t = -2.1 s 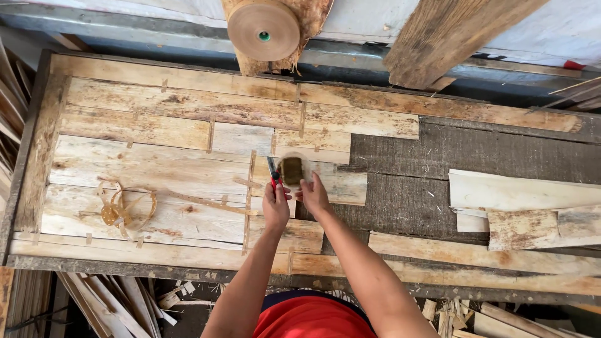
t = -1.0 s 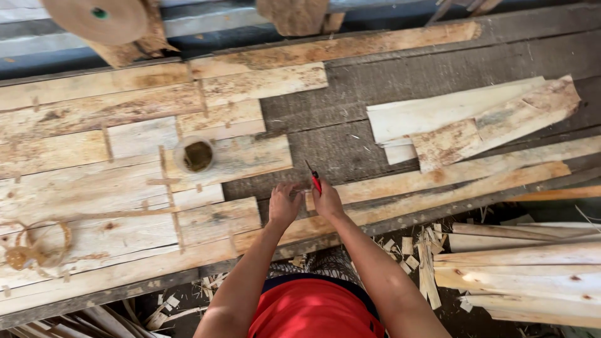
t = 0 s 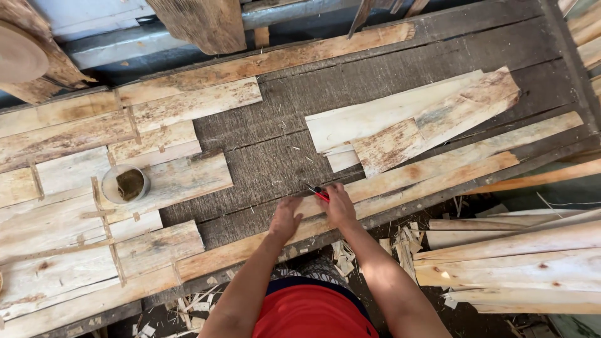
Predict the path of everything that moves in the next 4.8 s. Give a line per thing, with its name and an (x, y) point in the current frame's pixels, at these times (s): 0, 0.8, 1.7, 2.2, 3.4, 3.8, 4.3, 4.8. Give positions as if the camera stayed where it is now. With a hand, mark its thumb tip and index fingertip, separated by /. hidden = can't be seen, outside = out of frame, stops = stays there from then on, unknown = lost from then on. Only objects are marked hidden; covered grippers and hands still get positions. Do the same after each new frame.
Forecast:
red utility knife: (320, 194) (341, 178) (366, 180) (379, 173) (350, 158) (345, 134) (381, 96) (387, 78)
long narrow pale veneer strip: (443, 163) (457, 163) (441, 164) (436, 163) (413, 152) (411, 125) (377, 96) (385, 85)
left hand: (302, 215)/(300, 197) (321, 205)/(318, 195) (345, 205)/(329, 185) (348, 205)/(331, 187) (347, 187)/(328, 163) (338, 166)/(328, 139) (327, 131)/(314, 105) (332, 118)/(319, 93)
right hand: (320, 199)/(323, 190) (342, 183)/(346, 182) (370, 184)/(369, 176) (377, 178)/(385, 160) (345, 163)/(357, 158) (341, 139)/(354, 134) (380, 109)/(384, 77) (393, 89)/(390, 63)

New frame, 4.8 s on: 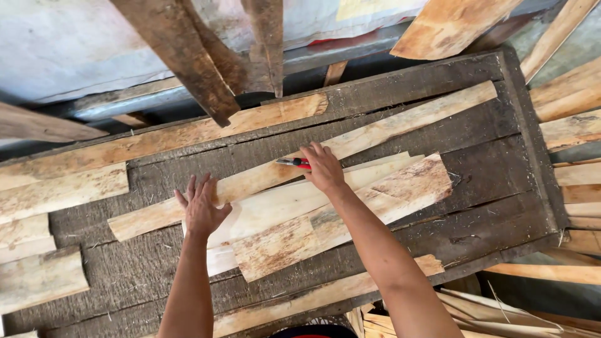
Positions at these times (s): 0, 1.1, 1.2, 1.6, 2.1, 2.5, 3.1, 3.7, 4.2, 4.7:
red utility knife: (300, 163) (306, 112) (309, 112) (313, 110) (333, 113) (349, 123) (336, 134) (337, 138) (339, 127) (321, 118)
long narrow pale veneer strip: (319, 156) (317, 104) (318, 104) (315, 105) (317, 108) (319, 137) (316, 141) (325, 144) (327, 142) (318, 144)
left hand: (231, 207)/(216, 179) (275, 133)/(270, 109) (274, 131)/(270, 108) (273, 131)/(269, 108) (270, 136)/(268, 114) (269, 160)/(269, 138) (278, 158)/(271, 136) (315, 139)/(303, 122) stops
right hand: (308, 175)/(303, 147) (308, 124)/(311, 98) (308, 124)/(314, 98) (312, 120)/(318, 101) (328, 115)/(335, 106) (344, 128)/(348, 123) (332, 139)/(340, 133) (335, 145)/(340, 138) (338, 134)/(340, 128) (325, 132)/(324, 109)

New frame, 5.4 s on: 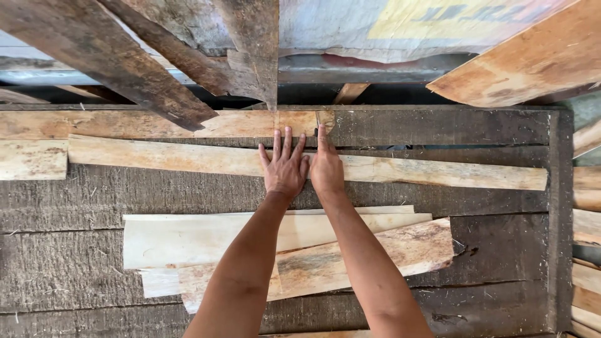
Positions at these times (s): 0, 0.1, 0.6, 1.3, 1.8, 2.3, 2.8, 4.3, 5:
red utility knife: (318, 133) (316, 130) (315, 133) (313, 139) (314, 154) (325, 146) (321, 129) (320, 138) (326, 135)
right hand: (316, 153)/(325, 122) (314, 152)/(321, 121) (315, 152)/(320, 121) (310, 161)/(319, 129) (314, 172)/(321, 144) (325, 161)/(331, 132) (321, 147)/(330, 119) (321, 156)/(324, 126) (328, 150)/(335, 123)

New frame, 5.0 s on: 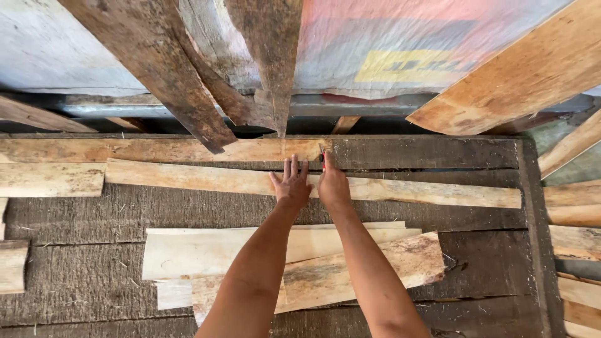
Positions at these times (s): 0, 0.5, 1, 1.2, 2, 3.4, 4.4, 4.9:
red utility knife: (323, 161) (320, 155) (320, 155) (318, 154) (320, 171) (316, 150) (328, 174) (321, 155)
right hand: (324, 172)/(330, 151) (321, 166)/(326, 145) (320, 167)/(327, 145) (319, 166)/(325, 144) (316, 186)/(326, 164) (320, 164)/(324, 141) (327, 184)/(333, 162) (321, 167)/(328, 145)

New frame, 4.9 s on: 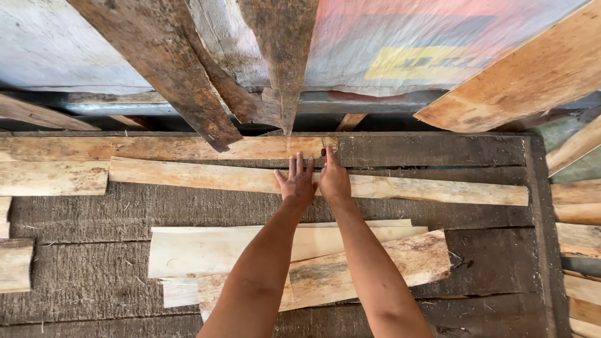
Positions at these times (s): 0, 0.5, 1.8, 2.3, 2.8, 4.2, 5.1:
red utility knife: (325, 154) (324, 151) (324, 159) (336, 176) (344, 140) (354, 142) (342, 179)
left hand: (316, 183)/(311, 157) (315, 183)/(311, 157) (317, 183)/(311, 157) (319, 182)/(312, 156) (316, 181)/(310, 154) (316, 180)/(310, 154) (318, 196)/(316, 168)
right hand: (325, 167)/(332, 144) (323, 165)/(331, 142) (325, 174)/(330, 151) (333, 184)/(348, 169) (328, 147)/(336, 148) (331, 142)/(342, 139) (349, 189)/(346, 172)

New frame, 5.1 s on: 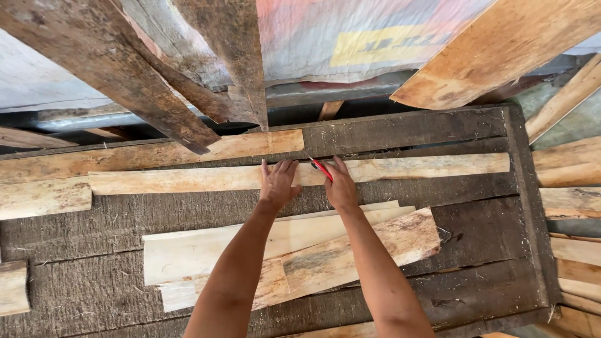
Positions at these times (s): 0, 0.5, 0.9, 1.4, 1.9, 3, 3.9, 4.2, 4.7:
red utility knife: (321, 168) (325, 149) (326, 136) (328, 134) (328, 135) (328, 133) (327, 134) (324, 134) (310, 144)
long narrow pale veneer strip: (308, 174) (311, 156) (312, 143) (314, 138) (315, 137) (313, 137) (311, 138) (309, 137) (303, 139)
left hand: (300, 187)/(295, 159) (301, 170)/(295, 142) (302, 157)/(295, 129) (303, 153)/(298, 126) (304, 152)/(298, 125) (300, 150)/(298, 130) (299, 151)/(297, 131) stops
right hand: (329, 178)/(324, 160) (334, 161)/(329, 142) (333, 149)/(331, 131) (335, 145)/(332, 128) (334, 147)/(331, 129) (335, 146)/(331, 129) (332, 148)/(329, 130) (327, 144)/(328, 129) (312, 158)/(315, 134)

